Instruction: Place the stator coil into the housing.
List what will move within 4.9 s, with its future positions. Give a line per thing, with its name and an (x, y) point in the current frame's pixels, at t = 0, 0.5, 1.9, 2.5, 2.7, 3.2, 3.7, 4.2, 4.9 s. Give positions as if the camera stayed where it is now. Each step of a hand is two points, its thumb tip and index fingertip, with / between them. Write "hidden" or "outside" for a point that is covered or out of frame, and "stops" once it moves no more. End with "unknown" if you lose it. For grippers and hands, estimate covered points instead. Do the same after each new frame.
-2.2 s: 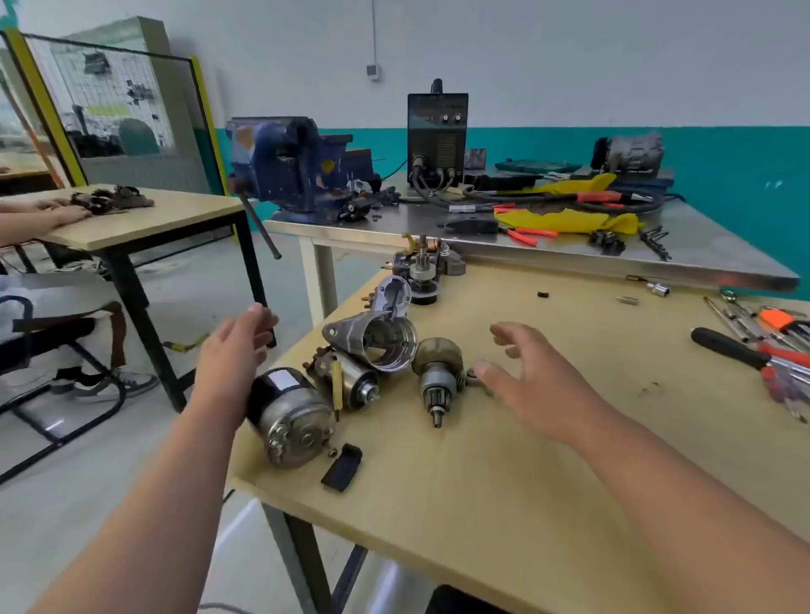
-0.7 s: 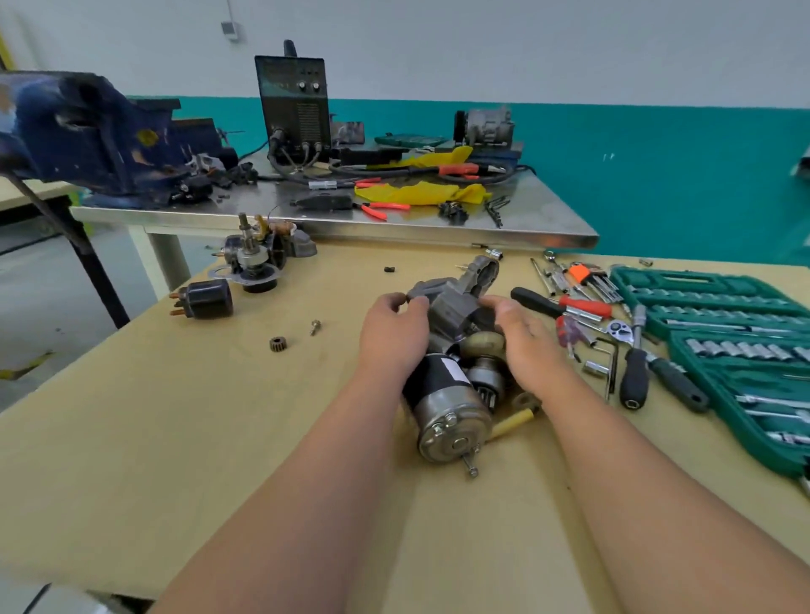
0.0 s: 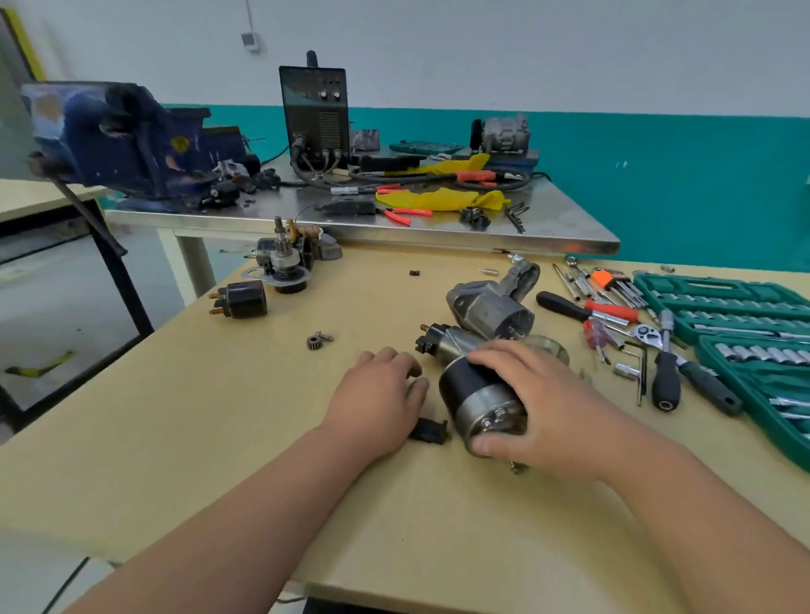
black and silver cylindrical stator motor body: (481, 403) (493, 391) (470, 365) (472, 367) (454, 356) (454, 367) (454, 367) (459, 365) (463, 356)
long steel through bolt: (516, 466) (520, 441) (580, 386) (571, 387) (568, 387) (559, 388) stops
long steel through bolt: hidden hidden hidden (537, 389) (583, 386) (579, 383) (575, 379) stops
left hand: (422, 371)/(418, 365) (454, 383)/(463, 378) (497, 407)/(447, 323) (495, 403)/(457, 323) (477, 386)/(435, 317) (346, 336)/(335, 309) (373, 344)/(377, 333) (430, 309)/(448, 301) (442, 311)/(448, 325)
right hand: (471, 452)/(456, 354) (496, 423)/(478, 343) (627, 379)/(628, 396) (526, 393)/(505, 381) (605, 388)/(586, 386) (533, 420)/(531, 408) (506, 392)/(501, 372) (553, 277)/(555, 264) (547, 315)/(548, 301)

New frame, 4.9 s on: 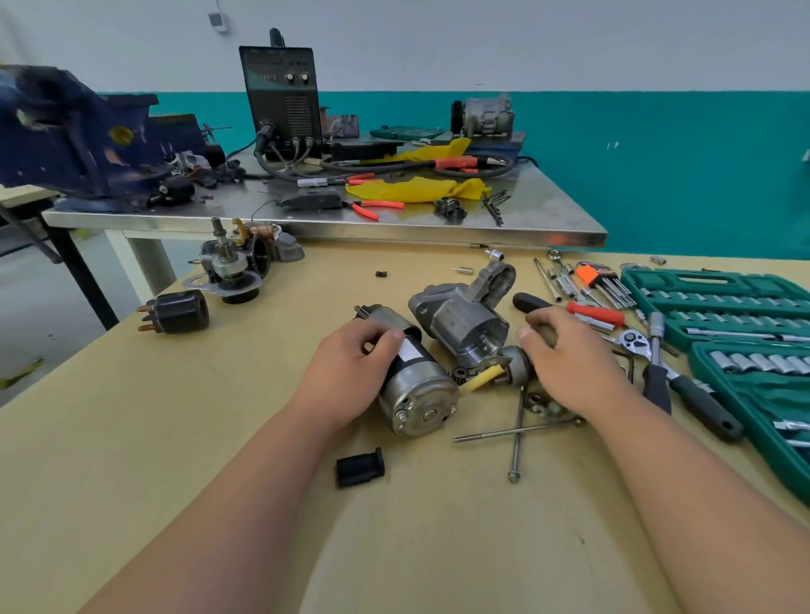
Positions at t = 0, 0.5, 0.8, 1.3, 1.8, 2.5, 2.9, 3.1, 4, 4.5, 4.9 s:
black and silver cylindrical stator motor body: (413, 386) (422, 403) (435, 392) (460, 429) (460, 429) (460, 429) (460, 429) (460, 429) (460, 429) (463, 415) (485, 398)
pinion drive assembly with tan ring gear: (519, 363) (544, 334) (530, 335) (485, 356) (449, 312) (473, 305) (494, 317) (493, 317) (518, 377) (534, 338) (534, 338)
left hand: (395, 327)/(402, 343) (402, 326)/(409, 338) (430, 339)/(426, 316) (493, 340)/(480, 308) (411, 290)/(439, 298) (426, 292)/(459, 296) (485, 320)/(457, 286) (492, 333)/(459, 274) (416, 381)/(418, 327) (396, 360)/(395, 324) (381, 365)/(385, 330)
right hand: (519, 325)/(522, 308) (574, 299)/(565, 292) (539, 308)/(509, 325) (507, 310)/(471, 331) (448, 372)/(477, 283) (488, 351)/(504, 263) (518, 307)/(511, 264) (532, 289)/(509, 274) (532, 323)/(541, 313) (441, 430)/(438, 345) (467, 388)/(465, 336)

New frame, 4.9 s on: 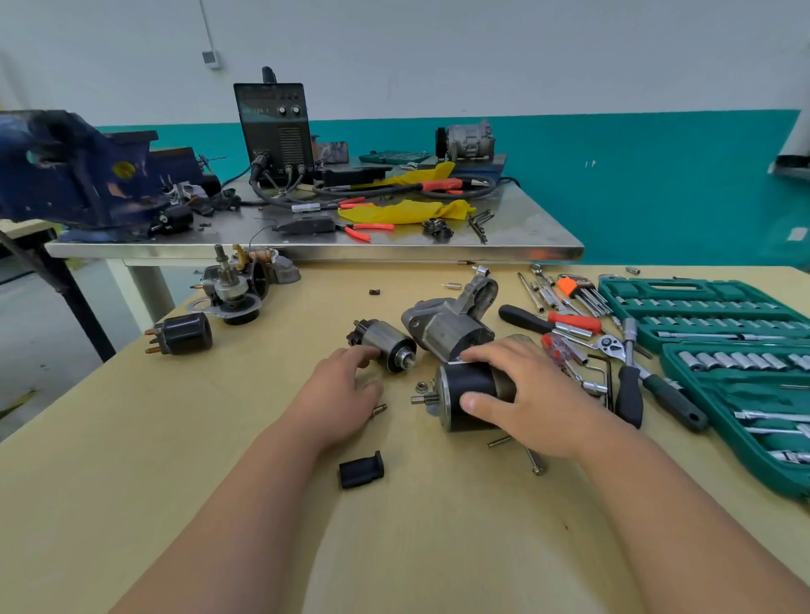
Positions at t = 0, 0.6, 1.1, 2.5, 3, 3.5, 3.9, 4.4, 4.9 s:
black and silver cylindrical stator motor body: (468, 394) (478, 395) (494, 411) stops
cast aluminium starter housing: (451, 324) (451, 324) (451, 324) (396, 423) (430, 424) (473, 443) (483, 478) (492, 475) (430, 447)
pinion drive assembly with tan ring gear: (519, 341) hidden hidden (532, 376) (550, 320) (524, 291) (454, 364) (446, 363) (367, 364)
left hand: (378, 376)/(380, 343) (368, 369)/(373, 347) (366, 363)/(375, 340) (390, 376)/(417, 398) (438, 341)/(436, 369) (481, 431)/(422, 319) (478, 422)/(471, 340) (485, 396)/(463, 357) (398, 386)/(402, 354)
right hand: (457, 392)/(454, 345) (481, 357)/(471, 343) (510, 339)/(493, 322) (513, 324)/(518, 310) (537, 287)/(551, 272) (526, 249)/(541, 218) (436, 389)/(456, 330) (407, 396)/(430, 315) (519, 375)/(526, 355)

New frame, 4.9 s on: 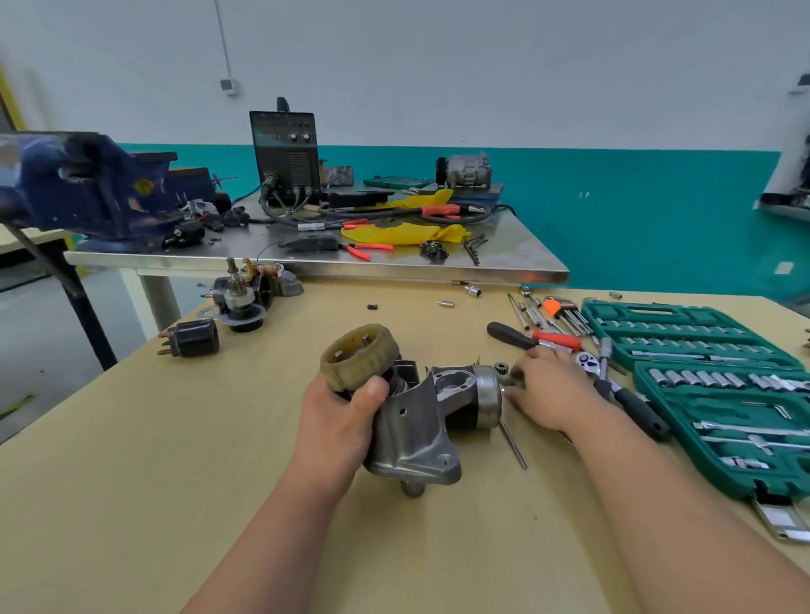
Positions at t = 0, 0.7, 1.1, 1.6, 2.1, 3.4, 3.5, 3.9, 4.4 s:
cast aluminium starter housing: (413, 433) (411, 448) (410, 453) (403, 458) (399, 464) (421, 469) (421, 474) (422, 503) (418, 485)
pinion drive assembly with tan ring gear: (362, 361) (369, 366) (370, 367) (361, 360) (366, 361) (407, 390) (409, 394) (381, 415) (408, 407)
pale plastic fork lever: hidden (471, 366) (432, 373) (423, 374) (407, 391) (463, 406) (471, 418) hidden hidden
left hand: (388, 381)/(393, 356) (399, 379)/(399, 362) (398, 362)/(400, 357) (376, 360)/(404, 368) (394, 379)/(402, 373) (410, 391)/(397, 334) (420, 384)/(401, 343) (429, 457)/(378, 361) (443, 443)/(412, 356)
right hand: (503, 385)/(510, 368) (477, 342)/(466, 319) (446, 369)/(459, 365) (441, 367)/(446, 356) (423, 392)/(411, 375) (482, 383)/(462, 377) (486, 388)/(464, 380) (478, 397)/(457, 398) (449, 417)/(432, 408)

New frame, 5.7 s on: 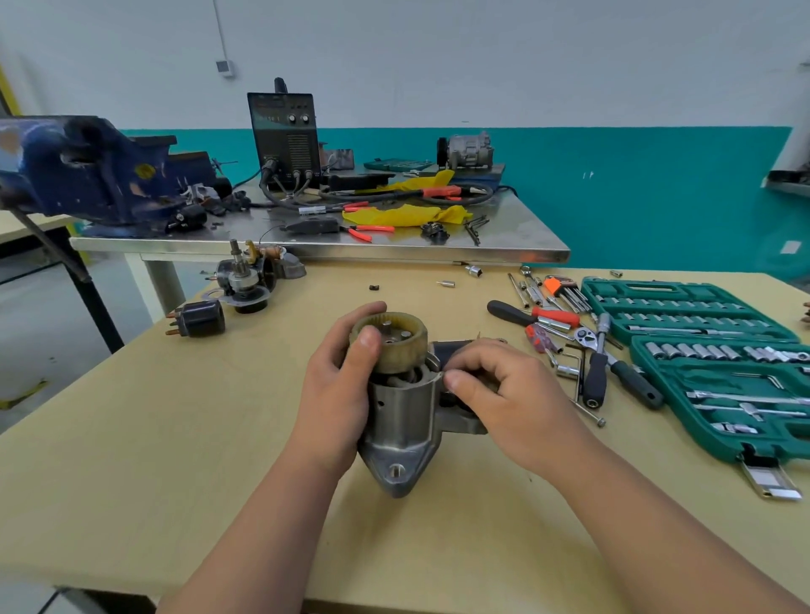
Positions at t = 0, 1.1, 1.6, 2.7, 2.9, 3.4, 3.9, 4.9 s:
cast aluminium starter housing: (404, 424) (413, 438) (417, 446) (412, 428) (412, 432) (414, 440) (413, 429) (419, 416)
pinion drive assembly with tan ring gear: (391, 344) (398, 370) (399, 377) (413, 355) (410, 363) (410, 369) (411, 367) (411, 391)
pale plastic fork lever: (433, 368) hidden hidden (454, 380) hidden hidden hidden hidden
left hand: (378, 329)/(393, 306) (431, 422)/(401, 332) (428, 405)/(400, 337) (434, 364)/(428, 325) (432, 380)/(430, 333) (436, 403)/(414, 341) (419, 387)/(431, 335) (452, 438)/(412, 340)
right hand: (443, 374)/(439, 376) (458, 390)/(440, 396) (457, 397)/(444, 375) (460, 374)/(452, 377) (454, 386)/(446, 387) (454, 384)/(448, 386) (460, 386)/(452, 388) (458, 397)/(443, 407)

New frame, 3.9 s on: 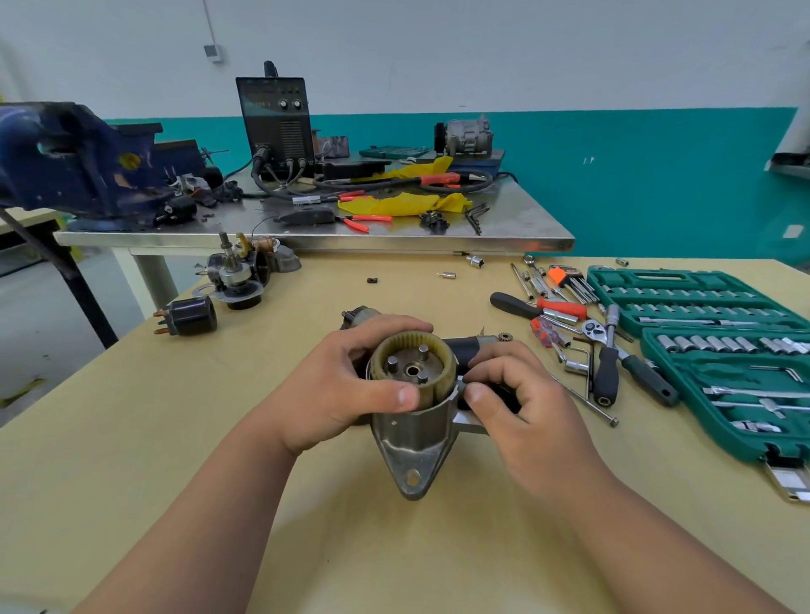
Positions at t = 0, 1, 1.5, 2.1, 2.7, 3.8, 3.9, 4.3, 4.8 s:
cast aluminium starter housing: (416, 437) (423, 423) (423, 426) (430, 409) (429, 405) (425, 415) (424, 419) (422, 402) (426, 407)
pinion drive assembly with tan ring gear: (414, 370) (413, 396) (415, 398) (425, 365) (423, 356) (403, 365) (404, 363) (409, 353) (417, 358)
left hand: (423, 393)/(434, 335) (460, 447)/(415, 342) (457, 453)/(417, 344) (459, 413)/(425, 328) (409, 359)/(428, 328) (441, 399)/(408, 323) (441, 395)/(409, 322) (412, 350)/(416, 314) (405, 365)/(421, 325)
right hand: (465, 388)/(458, 391) (464, 400)/(448, 411) (470, 409)/(455, 408) (471, 400)/(461, 403) (475, 394)/(462, 393) (467, 353)/(458, 378) (471, 349)/(461, 380) (472, 349)/(464, 367) (470, 361)/(475, 364)

